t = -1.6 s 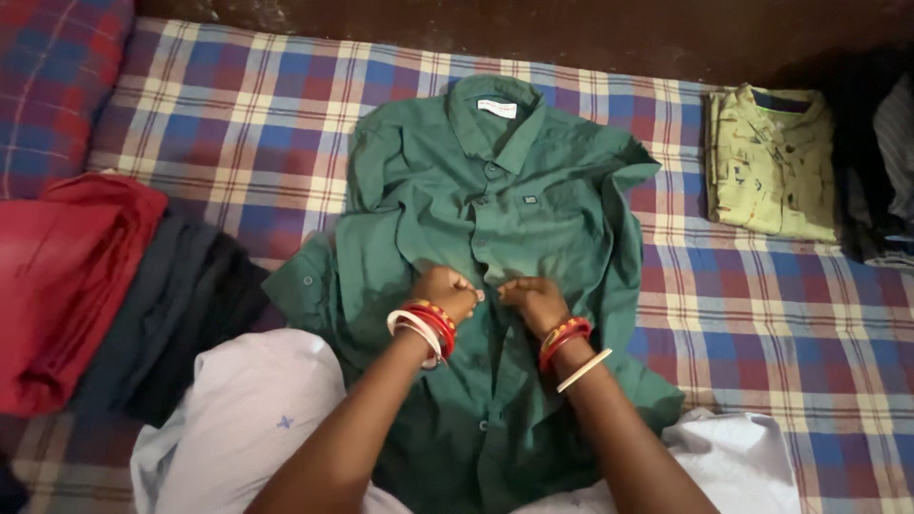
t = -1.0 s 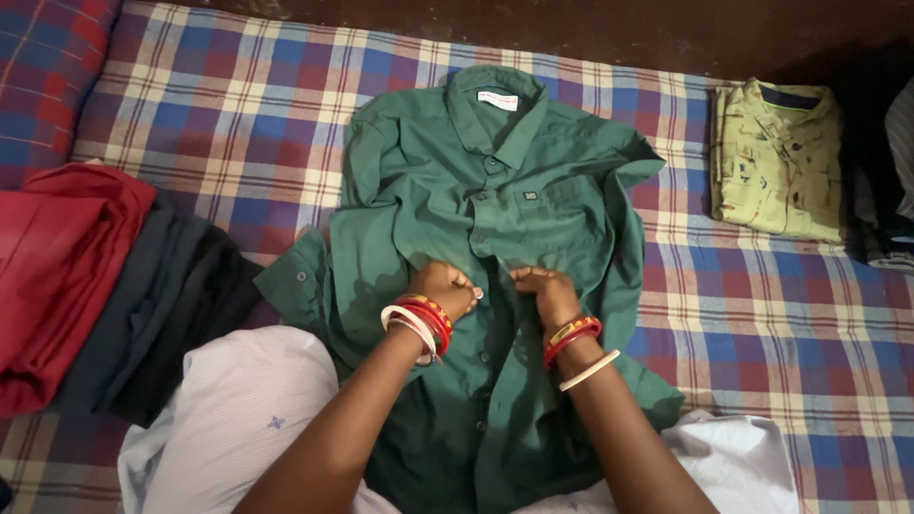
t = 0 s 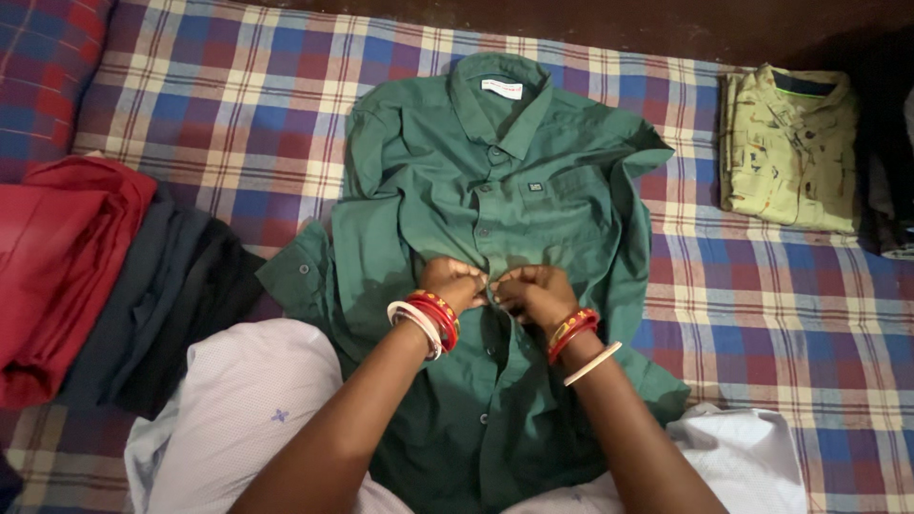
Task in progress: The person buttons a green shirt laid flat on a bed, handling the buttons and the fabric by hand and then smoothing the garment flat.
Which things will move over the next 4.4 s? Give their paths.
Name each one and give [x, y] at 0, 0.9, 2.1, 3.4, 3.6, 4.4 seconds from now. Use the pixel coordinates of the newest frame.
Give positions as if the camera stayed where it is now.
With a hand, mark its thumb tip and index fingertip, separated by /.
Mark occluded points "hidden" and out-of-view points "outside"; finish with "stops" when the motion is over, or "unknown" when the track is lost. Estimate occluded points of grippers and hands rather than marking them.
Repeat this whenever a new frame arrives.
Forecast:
left hand: [485, 276]/[488, 280] [472, 260]/[439, 247] [475, 271]/[470, 274] [484, 294]/[486, 297] [483, 293]/[486, 292] [490, 281]/[483, 276]
right hand: [500, 287]/[498, 287] [542, 260]/[557, 248] [485, 311]/[498, 303] [509, 296]/[501, 294] [503, 296]/[499, 296] [504, 279]/[500, 289]

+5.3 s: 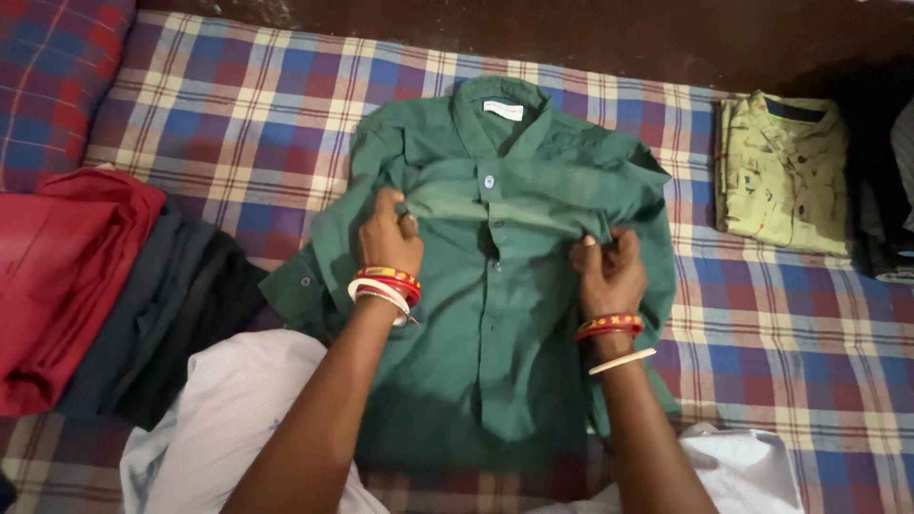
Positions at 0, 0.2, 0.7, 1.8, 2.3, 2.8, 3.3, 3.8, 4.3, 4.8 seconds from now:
green button-up shirt: [493, 271] [491, 270] [498, 276] [496, 290] [490, 282] [495, 282] [500, 296] [510, 323] [519, 340] outside
left hand: [418, 223]/[396, 196] [448, 235]/[402, 188] [482, 304]/[479, 305] [498, 336]/[501, 338] [494, 335]/[499, 332] [498, 335]/[497, 328] [504, 378]/[502, 377] outside/[520, 494] [511, 475]/[514, 447] outside/[839, 482]
right hand: [583, 240]/[600, 230] [547, 263]/[583, 233] [497, 335]/[501, 325] [520, 340]/[510, 333] [511, 330]/[507, 328] [509, 361]/[514, 361] [551, 366]/[550, 364] [607, 314]/[585, 324] [682, 301]/[655, 277] outside

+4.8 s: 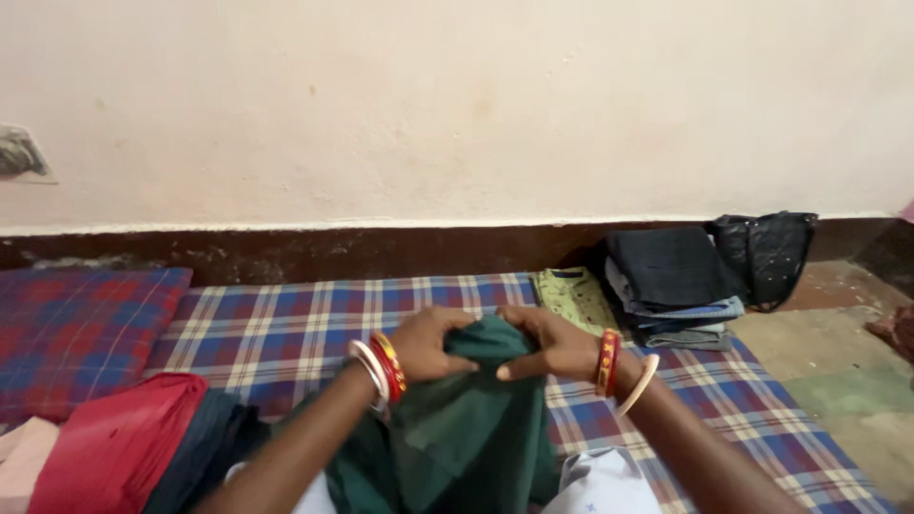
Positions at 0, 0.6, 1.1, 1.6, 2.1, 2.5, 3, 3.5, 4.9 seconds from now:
green button-up shirt: [464, 421] [441, 332] [457, 297] [427, 266] [401, 231] [451, 333] [470, 274] [390, 189] [421, 193]
left hand: [473, 363]/[478, 323] [420, 273]/[404, 245] [346, 208]/[315, 174] [280, 238]/[283, 192] [217, 135]/[218, 111] [361, 415]/[360, 337] [326, 229]/[332, 215] [255, 172]/[259, 166] [275, 192]/[283, 183]
right hand: [501, 371]/[493, 344] [558, 199]/[563, 200] [562, 140]/[575, 138] [560, 66]/[587, 59] [564, 100]/[589, 105] [557, 269]/[574, 267] [575, 215]/[569, 218] [580, 193]/[570, 181] [613, 199]/[600, 183]

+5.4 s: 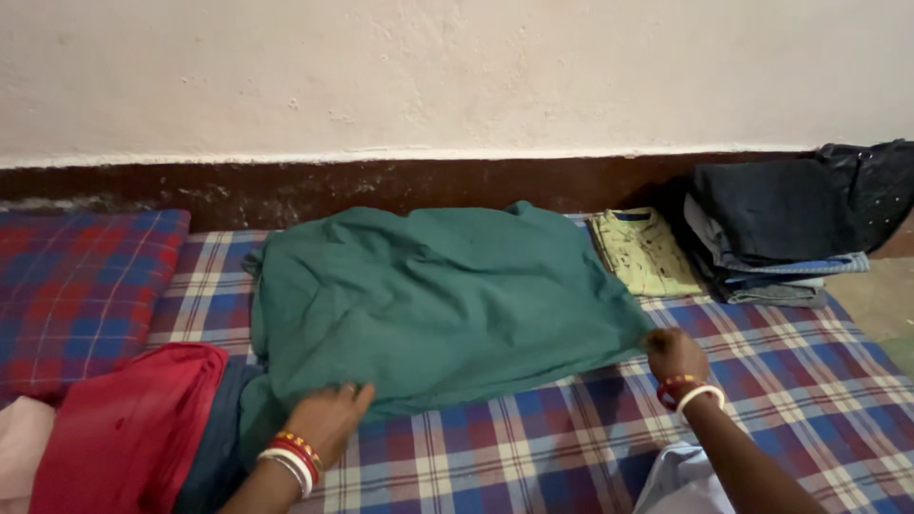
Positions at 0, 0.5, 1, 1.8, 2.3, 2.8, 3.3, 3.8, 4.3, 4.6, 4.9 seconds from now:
green button-up shirt: [443, 307] [431, 342] [437, 341] [438, 334] [438, 334] [438, 334] [438, 334] [438, 334] [438, 334] [438, 334] [432, 329]
folded red garment: [126, 431] [126, 431] [126, 431] [126, 431] [116, 456] [81, 458] [91, 463] outside outside outside outside
folded slate-blue garment: [221, 435] [221, 435] [221, 435] [221, 435] [213, 422] [137, 485] [174, 476] outside [13, 467] outside outside
folded black garment: hidden hidden hidden hidden hidden [237, 423] [228, 424] [67, 479] [106, 493] [48, 500] [88, 493]
folded pale pink shirt: [21, 450] [21, 450] [21, 450] [21, 450] [21, 450] [4, 457] outside [144, 422] [138, 384] [101, 392] [101, 394]
left hand: [337, 431]/[365, 393] [394, 483]/[370, 461] [402, 424]/[373, 375] [287, 408]/[291, 367] [276, 458]/[242, 394] [243, 446]/[214, 404] [284, 439]/[275, 400] [123, 463]/[80, 432] [224, 439]/[214, 406] [157, 442]/[142, 414] [293, 405]/[291, 403]
right hand: [655, 346]/[646, 336] [616, 381]/[622, 377] [518, 383]/[520, 350] [364, 419]/[365, 379] [367, 420]/[365, 385] [384, 414]/[379, 382] [388, 418]/[380, 387] stops

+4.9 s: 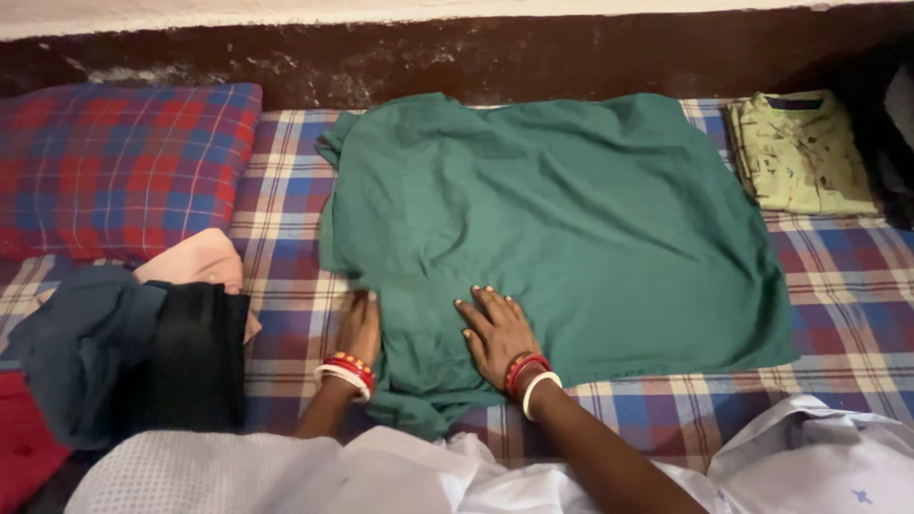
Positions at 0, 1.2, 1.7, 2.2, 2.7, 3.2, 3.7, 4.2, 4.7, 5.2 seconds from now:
green button-up shirt: [543, 250] [546, 287] [551, 294] [564, 298] [549, 273] [523, 285] [528, 272] [516, 238] [507, 237] [494, 206]
left hand: [366, 300]/[364, 297] [425, 422]/[410, 357] [429, 430]/[438, 410] [380, 306]/[350, 283] [346, 292]/[327, 272] [480, 354]/[455, 294] [480, 358]/[464, 295] [355, 231]/[324, 213] [393, 138]/[356, 106] [369, 110]/[327, 77]
right hand: [468, 334]/[461, 302] [642, 332]/[661, 297] [779, 361]/[809, 340] [616, 334]/[626, 293] [551, 332]/[563, 292] [627, 318]/[640, 283] [502, 341]/[498, 299] [663, 209]/[684, 194] [632, 139]/[649, 122] [599, 129]/[618, 111]

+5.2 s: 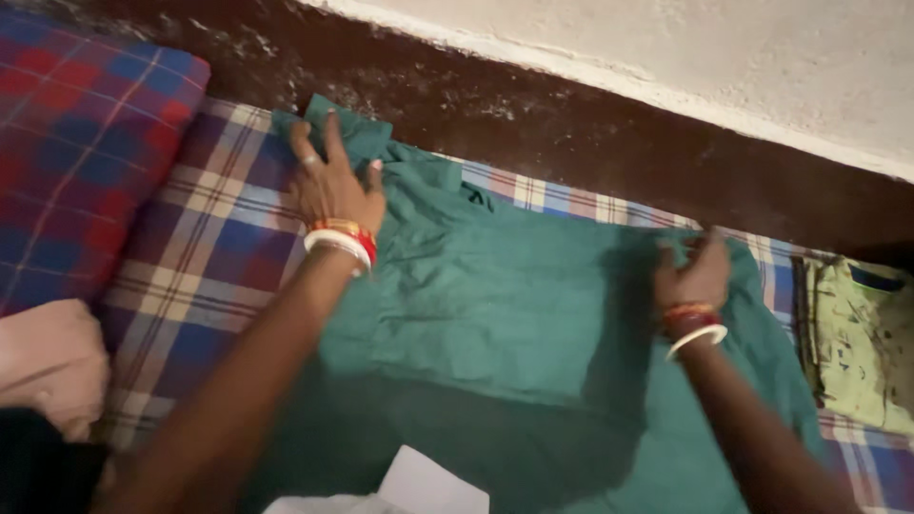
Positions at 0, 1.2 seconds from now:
green button-up shirt: [528, 350] [525, 413]
left hand: [382, 171]/[335, 121] [412, 392]/[386, 329]
right hand: [658, 248]/[686, 232] [662, 390]/[677, 352]

